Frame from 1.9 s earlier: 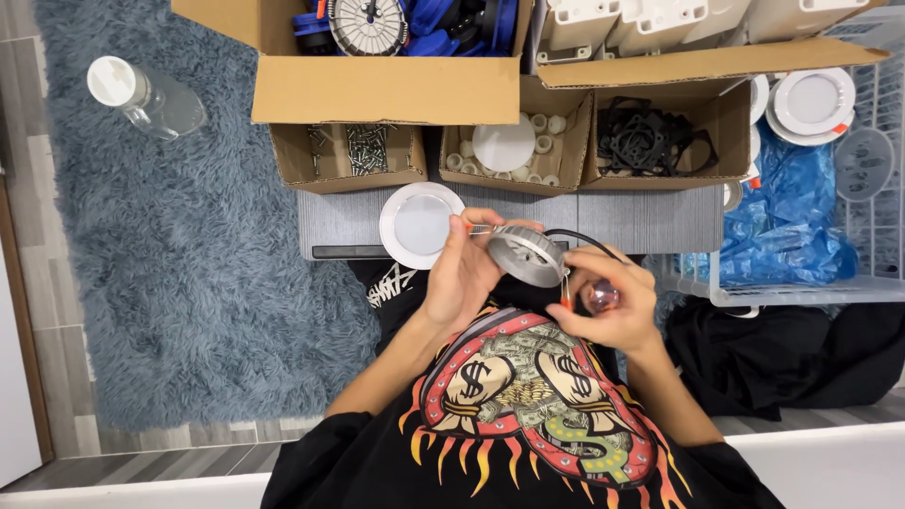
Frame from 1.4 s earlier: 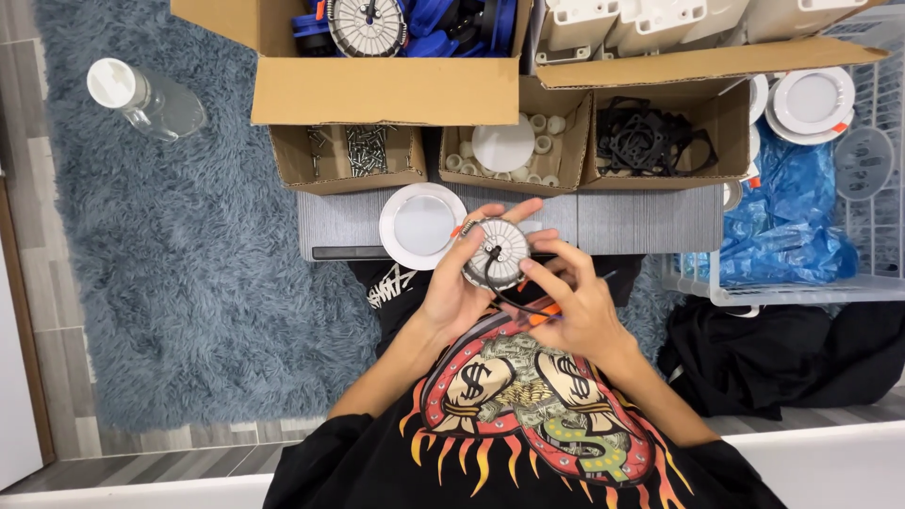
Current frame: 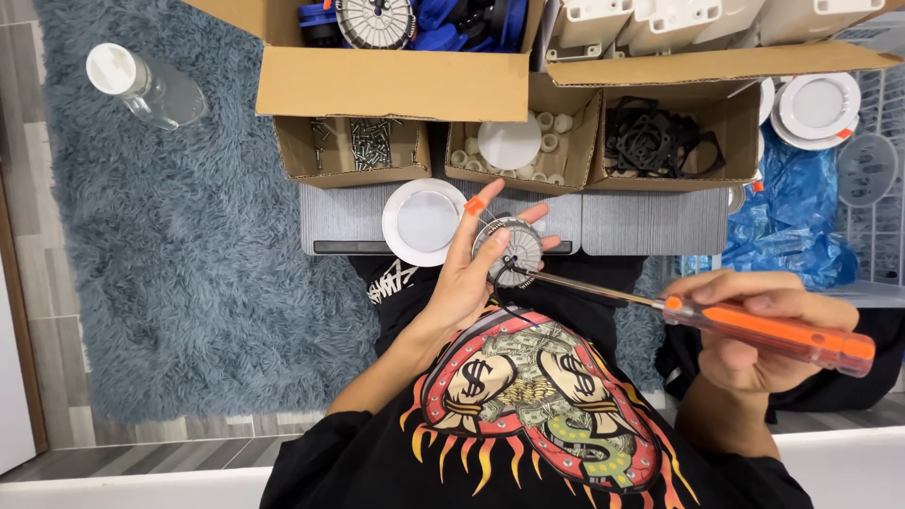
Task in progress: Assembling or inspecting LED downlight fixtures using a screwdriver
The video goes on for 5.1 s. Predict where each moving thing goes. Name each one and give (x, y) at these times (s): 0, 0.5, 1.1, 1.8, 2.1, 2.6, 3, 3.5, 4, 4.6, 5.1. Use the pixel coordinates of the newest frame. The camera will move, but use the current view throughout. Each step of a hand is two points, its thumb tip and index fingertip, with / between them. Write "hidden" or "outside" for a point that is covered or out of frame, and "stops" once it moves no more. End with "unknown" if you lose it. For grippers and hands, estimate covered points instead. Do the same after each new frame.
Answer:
orange-handled screwdriver: (707, 315) (700, 317) (674, 349) (740, 330) (720, 312) (720, 311) (714, 314) (691, 344) (757, 351) (564, 269) (598, 270)
silver finned LED housing with black wire: (509, 252) (508, 252) (503, 248) (490, 242) (491, 247) (489, 250) (486, 250) (473, 249) (489, 249) (510, 247) (539, 251)
left hand: (505, 233)/(503, 184) (506, 231)/(502, 184) (505, 233)/(496, 186) (486, 233)/(473, 181) (487, 240)/(472, 187) (484, 246)/(470, 191) (481, 245)/(468, 191) (471, 242)/(457, 195) (486, 243)/(481, 207) (513, 252)/(493, 202) (532, 265)/(528, 198)
right hand: (743, 353)/(768, 307) (735, 358)/(757, 309) (696, 387)/(682, 328) (791, 366)/outside (760, 342)/(867, 324) (760, 339)/(863, 311) (754, 349)/(866, 316) (726, 395)/(712, 334) (827, 364)/(808, 314) (526, 275)/(543, 267) (549, 276)/(573, 245)

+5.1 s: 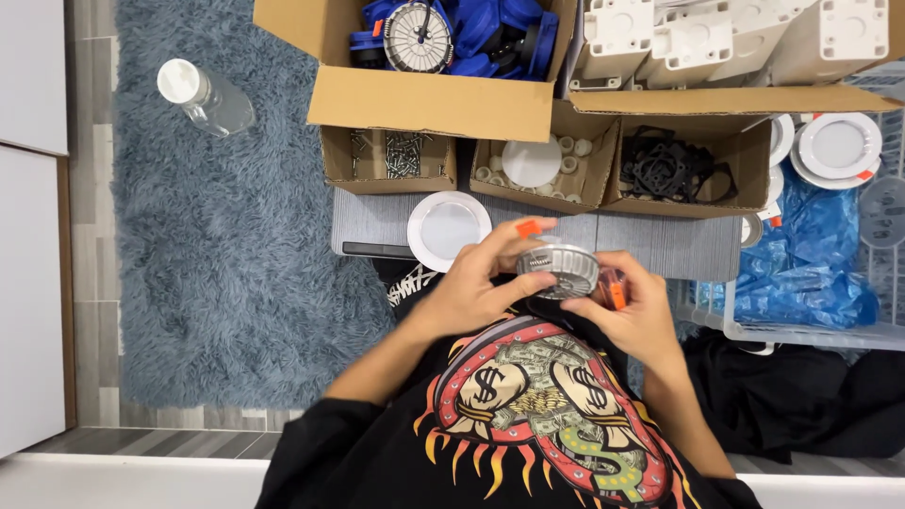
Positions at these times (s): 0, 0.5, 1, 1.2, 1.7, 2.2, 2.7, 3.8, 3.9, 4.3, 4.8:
orange-handled screwdriver: (614, 291) (604, 244) (623, 240) (621, 241) (633, 242) stops
silver finned LED housing with black wire: (557, 269) (461, 30) (443, 19) (437, 15) stops
white downlight trim ring: (448, 230) (448, 230) (448, 230) (448, 230) (452, 233) (532, 280) (555, 283) (573, 273) (578, 274) (583, 249) (573, 241)
white diffuser disc: (448, 230) (448, 230) (448, 230) (448, 230) (454, 233) (518, 280) (555, 225) (524, 160) stops
left hand: (550, 280)/(550, 217) outside/(433, 3) unknown
right hand: (565, 295)/(590, 267) (604, 261)/(614, 243) (607, 245)/(598, 240) (602, 246)/(595, 242) (573, 263)/(571, 258) (560, 274)/(530, 273) (597, 269)/(543, 286) (595, 286)/(578, 277) (594, 290)/(591, 273) (635, 253)/(632, 243) (628, 249)/(627, 242)

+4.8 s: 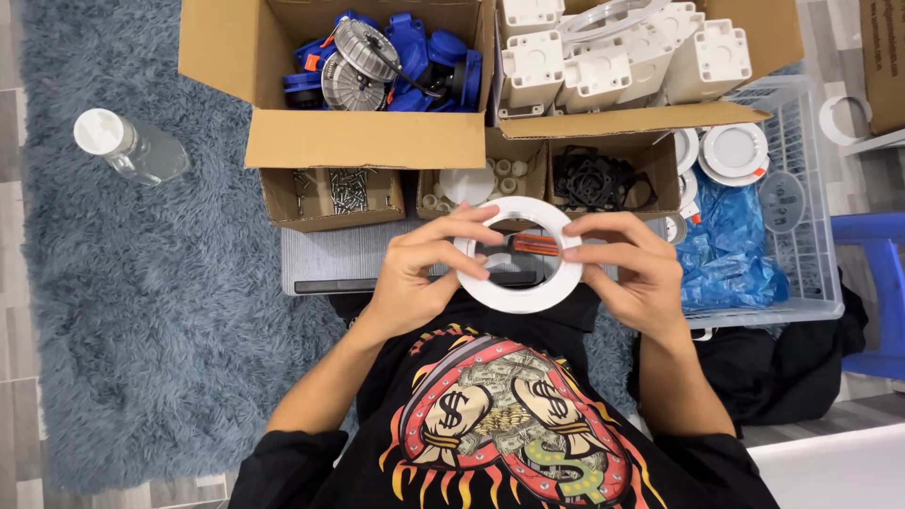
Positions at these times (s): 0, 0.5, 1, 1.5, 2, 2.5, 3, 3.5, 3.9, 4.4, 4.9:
white downlight trim ring: (518, 254) (590, 196) (608, 12) (610, 20) stops
white downlight cover with diffuser: (734, 148) (734, 148) (734, 148) (734, 148) (727, 145) (728, 150) (772, 260) (509, 293) (494, 305) (475, 292) (448, 288)
left hand: (488, 264)/(492, 275) (484, 250)/(482, 231) (496, 266)/(502, 266) (491, 265)/(496, 267) (493, 263)/(499, 264) (492, 267)/(497, 269) (518, 285)/(521, 279) (535, 331)/(521, 244) (525, 364)/(486, 249) (479, 333)/(475, 241) (399, 279)/(442, 237)
right hand: (569, 256)/(567, 250) (651, 168)/(638, 176) outside (859, 34)/(897, 43) (734, 156)/(749, 163) (730, 164)/(741, 170) (810, 277)/(822, 245) (533, 292)/(531, 252) (527, 316)/(496, 254) (486, 314)/(494, 263) (536, 319)/(530, 265)

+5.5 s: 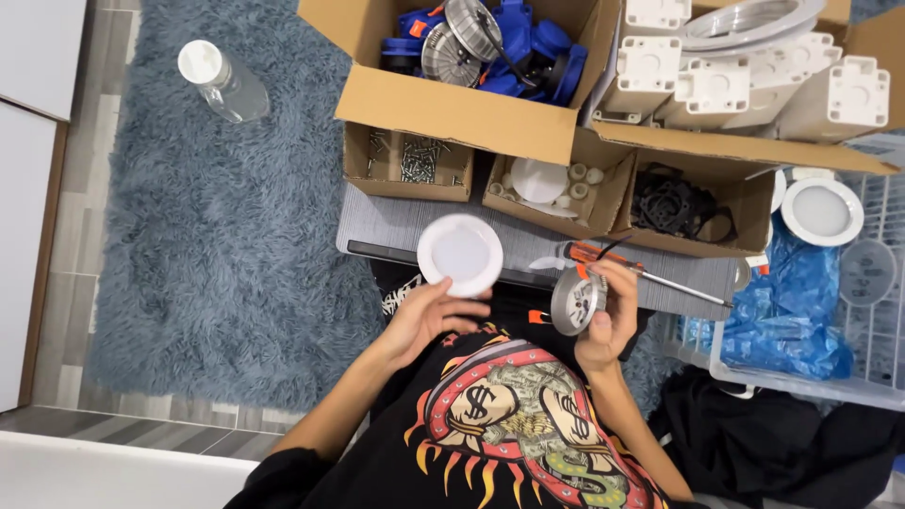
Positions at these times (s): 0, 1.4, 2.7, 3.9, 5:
orange-handled screwdriver: (636, 270) (632, 272) (715, 306) (696, 306) (706, 310)
left hand: (447, 277)/(472, 295) (568, 329)/(564, 256) (567, 314)/(563, 261) stops
right hand: (602, 314)/(597, 271) (625, 277)/(632, 262) (720, 313)/(830, 319) (673, 315)/(786, 325) (709, 320)/(820, 328)

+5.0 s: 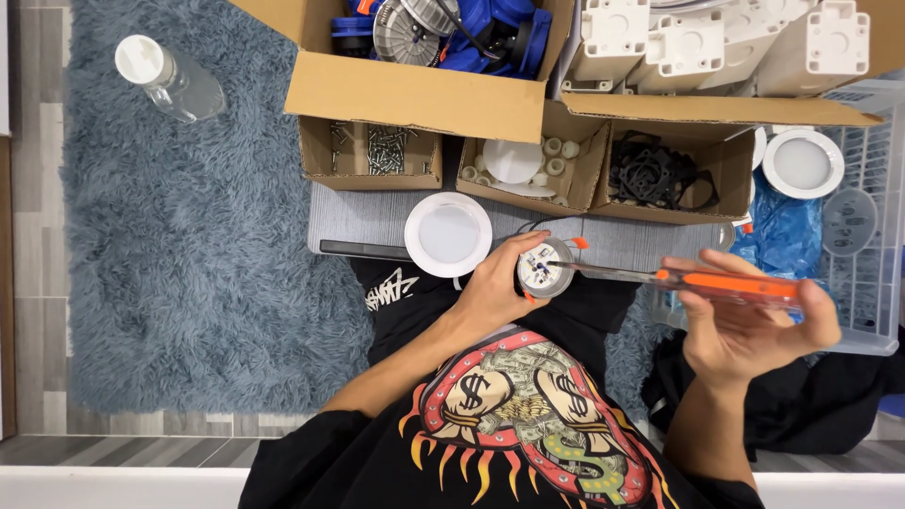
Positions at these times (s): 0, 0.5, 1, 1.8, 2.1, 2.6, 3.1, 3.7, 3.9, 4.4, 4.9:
orange-handled screwdriver: (686, 281) (699, 284) (680, 285) (663, 296) (666, 289) (674, 265) (695, 254) (698, 253) (732, 265) (629, 284) (624, 289)
silver finned LED housing with black wire: (544, 267) (544, 267) (547, 266) (545, 267) (544, 267) (544, 266) (544, 268) (544, 268) (544, 276) (556, 303) (556, 292)
left hand: (552, 294)/(540, 237) (554, 295)/(540, 237) (557, 292)/(541, 237) (556, 291)/(541, 241) (556, 289)/(539, 238) (552, 291)/(538, 239) (552, 295)/(540, 238) (550, 293)/(540, 239) (542, 305)/(550, 243) (535, 329)/(573, 267) (550, 339)/(553, 246)
right hand: (689, 290)/(800, 293) (698, 293)/(816, 291) (675, 298)/(782, 291) (671, 313)/(752, 310) (644, 306)/(760, 294) (675, 277)/(772, 253) (708, 251)/(809, 243) (710, 248)/(813, 244) (765, 256)/(883, 250) (616, 296)/(607, 258) (588, 291)/(588, 272)

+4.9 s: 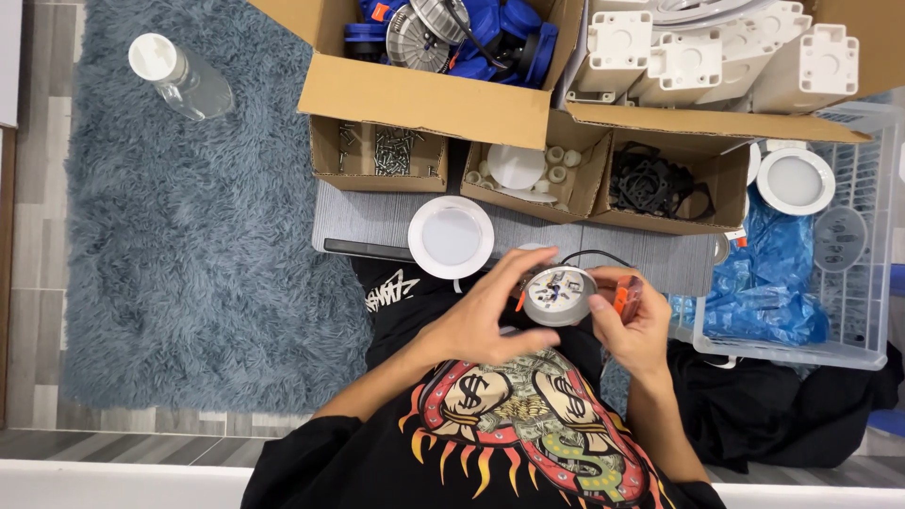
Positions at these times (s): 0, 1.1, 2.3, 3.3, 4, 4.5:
orange-handled screwdriver: (625, 296) (624, 295) (601, 310) (593, 283) (613, 265) (593, 247)
silver finned LED housing with black wire: (559, 296) (558, 293) (548, 269) (521, 261) (538, 240) (480, 2)
left hand: (552, 340)/(557, 250) (523, 288)/(539, 256) (503, 263)/(526, 221) (508, 268)/(513, 218) (517, 260)/(511, 180) outside
right hand: (590, 296)/(590, 278) (590, 305)/(590, 273) (552, 296)/(583, 270) (552, 283)/(562, 244) (594, 263)/(614, 246) (572, 249)/(576, 233)

